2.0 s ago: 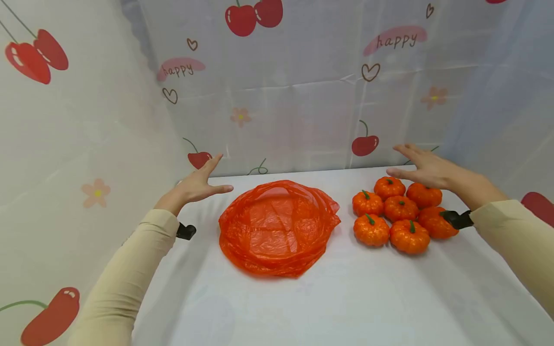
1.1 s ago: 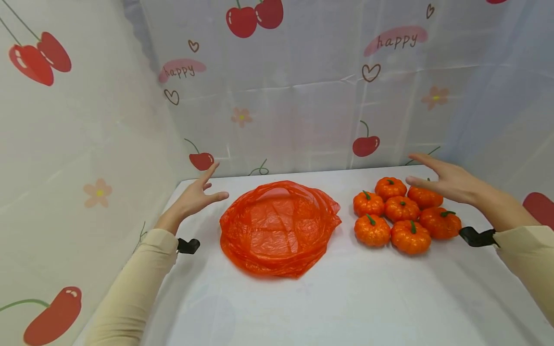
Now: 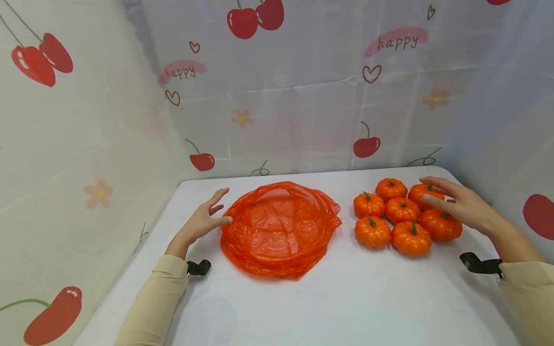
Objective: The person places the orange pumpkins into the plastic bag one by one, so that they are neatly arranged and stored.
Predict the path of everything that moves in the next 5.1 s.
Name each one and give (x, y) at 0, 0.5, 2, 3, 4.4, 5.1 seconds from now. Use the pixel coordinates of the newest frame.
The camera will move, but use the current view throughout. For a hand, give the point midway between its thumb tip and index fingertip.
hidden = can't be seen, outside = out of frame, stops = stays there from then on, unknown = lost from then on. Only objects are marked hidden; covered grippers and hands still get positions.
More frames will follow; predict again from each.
small orange pumpkin: (441, 226) (441, 226) (442, 224) (432, 207) (352, 188) (313, 185)
left hand: (232, 204) (234, 213) (236, 229) stops
right hand: (424, 189) (432, 200) (438, 223) (431, 205) (349, 187) (310, 185)

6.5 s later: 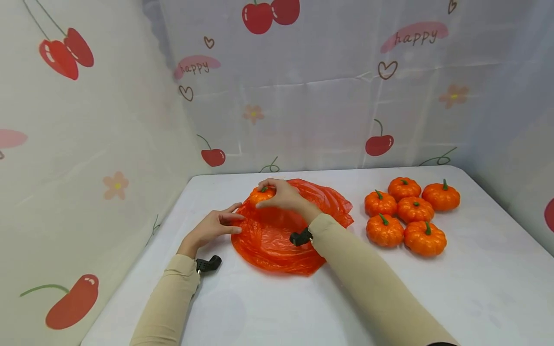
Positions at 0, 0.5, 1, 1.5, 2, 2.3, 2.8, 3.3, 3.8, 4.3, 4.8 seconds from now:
right hand: (259, 199) (259, 206) (259, 206) (270, 197) (284, 192) (292, 194) (306, 200) (324, 210) (349, 214) (377, 217) (403, 217)

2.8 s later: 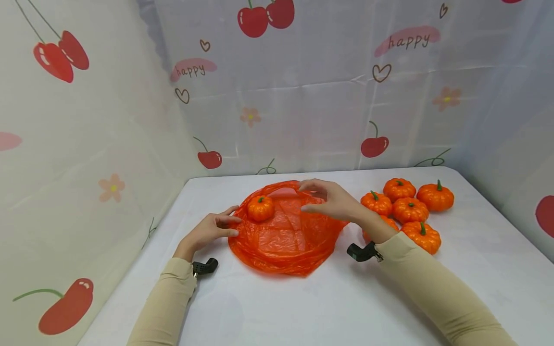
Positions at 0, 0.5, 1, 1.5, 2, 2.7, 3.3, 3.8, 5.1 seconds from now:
small orange pumpkin: (422, 236) (422, 236) (422, 236) (422, 236) (422, 236) (422, 236) (420, 241) (420, 243) (392, 210)
right hand: (302, 201) (320, 211) (345, 215) (372, 217) (398, 217) (416, 225) (421, 235) (425, 245) (397, 211)

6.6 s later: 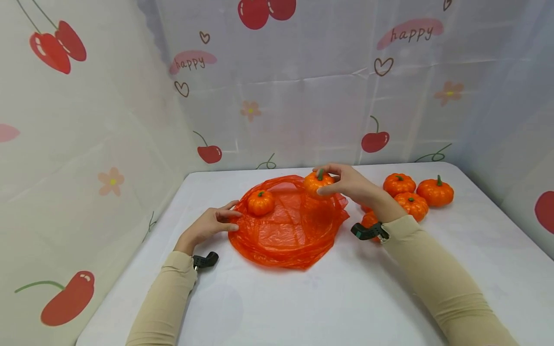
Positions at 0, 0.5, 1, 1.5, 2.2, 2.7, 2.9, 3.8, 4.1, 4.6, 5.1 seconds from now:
small orange pumpkin: (319, 185) (299, 183) (289, 188) (286, 191) (286, 195) stops
right hand: (321, 186) (299, 184) (289, 188) (284, 191) (285, 195) (289, 190) (292, 191) (314, 204) (323, 207) (345, 208) (368, 208)

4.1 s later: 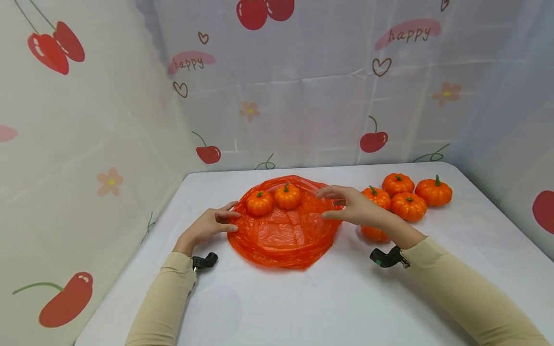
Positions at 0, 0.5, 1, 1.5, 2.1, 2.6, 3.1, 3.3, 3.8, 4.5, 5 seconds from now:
small orange pumpkin: (376, 232) (376, 232) (376, 232) (376, 232) (376, 232) (380, 227) (377, 221) (374, 218) (353, 206) (325, 190) (313, 187)
right hand: (322, 207) (343, 208) (366, 208) (379, 216) (379, 222) (382, 227) (380, 221) (375, 216) (353, 206) (328, 191) (315, 187)

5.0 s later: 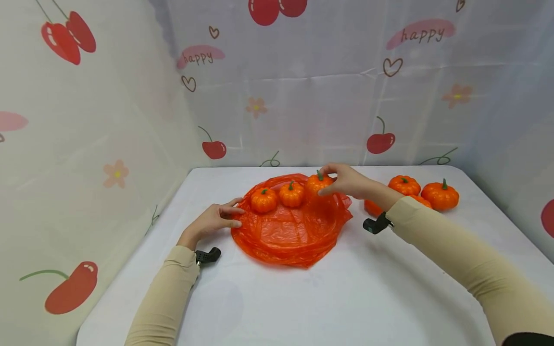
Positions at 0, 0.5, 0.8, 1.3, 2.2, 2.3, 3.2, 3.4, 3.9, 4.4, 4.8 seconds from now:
right hand: (320, 186) (318, 190) (318, 192) (319, 194) (325, 191) (327, 189) (364, 185) (375, 184) (404, 188) (414, 201) (413, 206)

